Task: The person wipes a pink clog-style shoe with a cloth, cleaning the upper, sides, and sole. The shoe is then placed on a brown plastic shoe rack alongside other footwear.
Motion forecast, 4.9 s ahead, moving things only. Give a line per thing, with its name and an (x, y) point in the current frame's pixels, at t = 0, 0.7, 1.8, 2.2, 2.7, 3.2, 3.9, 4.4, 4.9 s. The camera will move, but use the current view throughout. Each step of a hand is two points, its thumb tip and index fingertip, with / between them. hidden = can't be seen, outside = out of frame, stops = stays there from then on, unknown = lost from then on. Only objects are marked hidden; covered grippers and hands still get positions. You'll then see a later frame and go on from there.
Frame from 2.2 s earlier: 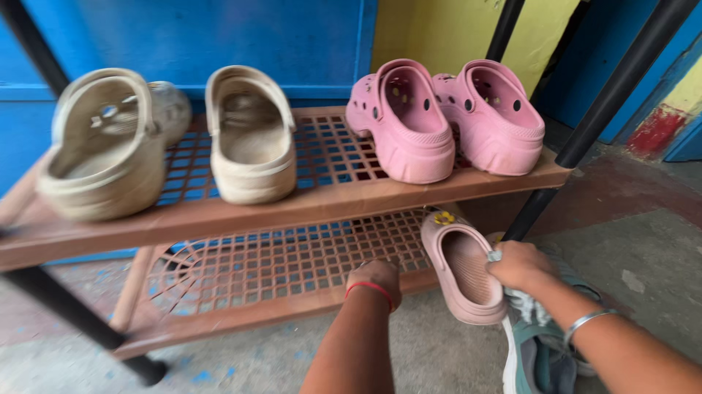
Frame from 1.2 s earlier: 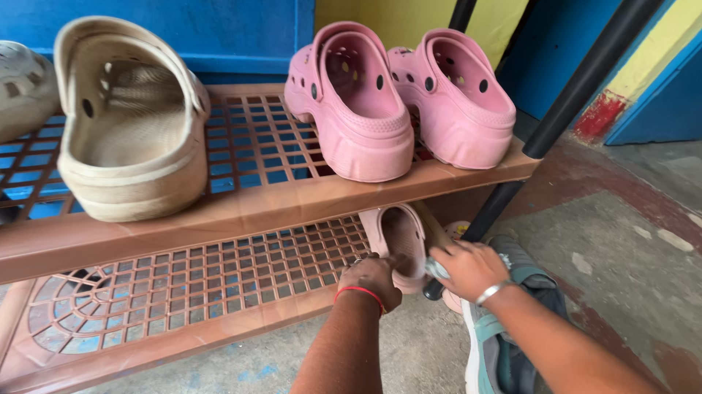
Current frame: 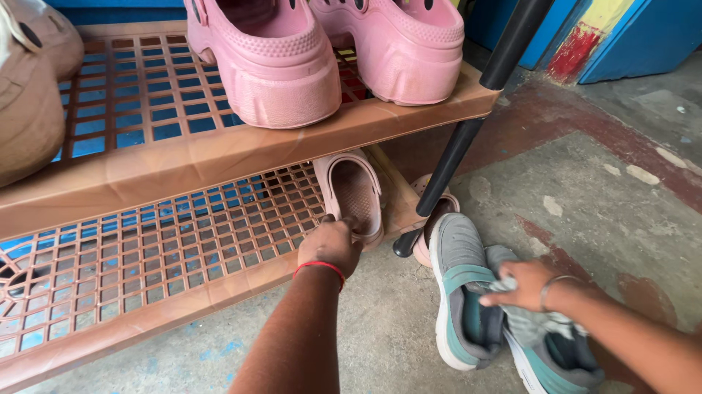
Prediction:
light pink clog with yellow flower: (351, 197) (341, 196) (298, 193) (320, 208) stops
light pink clog with yellow flower: (434, 219) (434, 219) (400, 324) (403, 373) (302, 361) (307, 334) (289, 345) (298, 339) (287, 290)
grey striped cloth: (529, 317) (566, 274) (480, 346) (449, 371) (417, 313) (373, 337) (346, 391) (372, 377) (382, 268)
grey and teal sneaker: (465, 290) (516, 317) (506, 297) stops
grey and teal sneaker: (548, 348) (574, 298) hidden hidden hidden hidden hidden hidden hidden
left hand: (359, 243)/(356, 226) (354, 232)/(352, 236) (333, 240)/(336, 231) (317, 337)/(330, 323) (346, 360)/(342, 336) (330, 295)/(310, 311) (312, 324)/(318, 325) (261, 313)/(297, 302) (275, 254)/(288, 253)
right hand: (487, 303)/(508, 281) (491, 273)/(489, 258) (389, 340)/(389, 316) (428, 357)/(427, 318) (355, 322)/(347, 298) (357, 320)/(354, 297) (337, 370)/(329, 341) (363, 361)/(358, 342) (387, 203)/(386, 184)

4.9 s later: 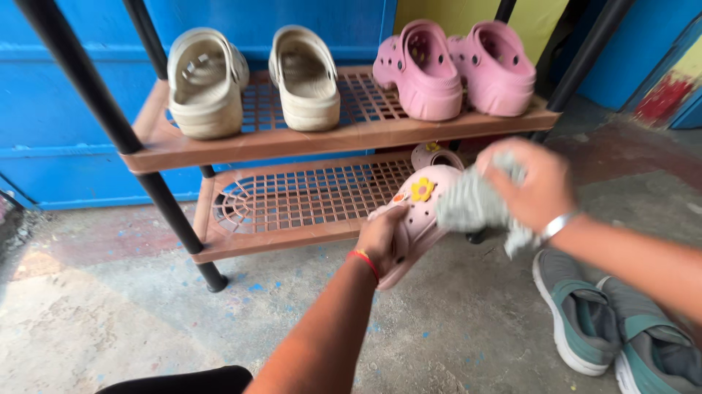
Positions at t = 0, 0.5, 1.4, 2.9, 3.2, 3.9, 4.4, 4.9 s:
light pink clog with yellow flower: (415, 221) (390, 190) (385, 182) (416, 156) (442, 177) (411, 162) (387, 159) (422, 176)
grey striped cloth: (478, 201) (457, 155) (475, 151) (454, 101) (505, 129) (478, 99) (428, 106) (504, 155)
left hand: (400, 209)/(404, 213) (409, 143)/(428, 155) (471, 185)/(471, 192) (404, 104)/(425, 106) (447, 128)/(467, 133) (425, 125)/(433, 133) (366, 102)/(405, 113) (436, 113)/(451, 130)
right hand: (486, 168)/(486, 159) (452, 152)/(440, 138) (455, 141)/(474, 113) (450, 119)/(455, 87) (518, 75)/(538, 48) (462, 117)/(462, 88) (423, 145)/(414, 113) (523, 102)/(513, 100)

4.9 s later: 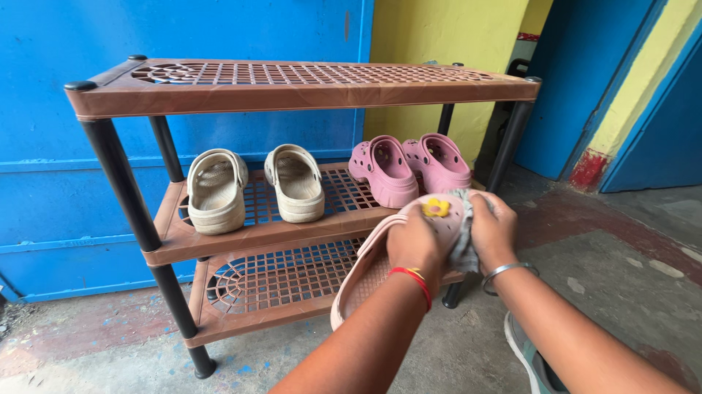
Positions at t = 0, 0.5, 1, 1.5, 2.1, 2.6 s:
light pink clog with yellow flower: (404, 252) (407, 234) (364, 212) (413, 212) (388, 242) (414, 233)
grey striped cloth: (465, 232) (457, 210) (396, 222) (472, 184) (457, 195) (465, 211)
left hand: (410, 205)/(422, 215) (397, 205)/(414, 205) (341, 184)/(368, 181) (408, 180)/(430, 181) (439, 211)/(447, 229) (422, 200)/(439, 202)
right hand: (472, 193)/(465, 191) (461, 183)/(459, 170) (400, 216)/(399, 194) (474, 167)/(484, 152) (456, 182)/(453, 176) (458, 181)/(458, 165)

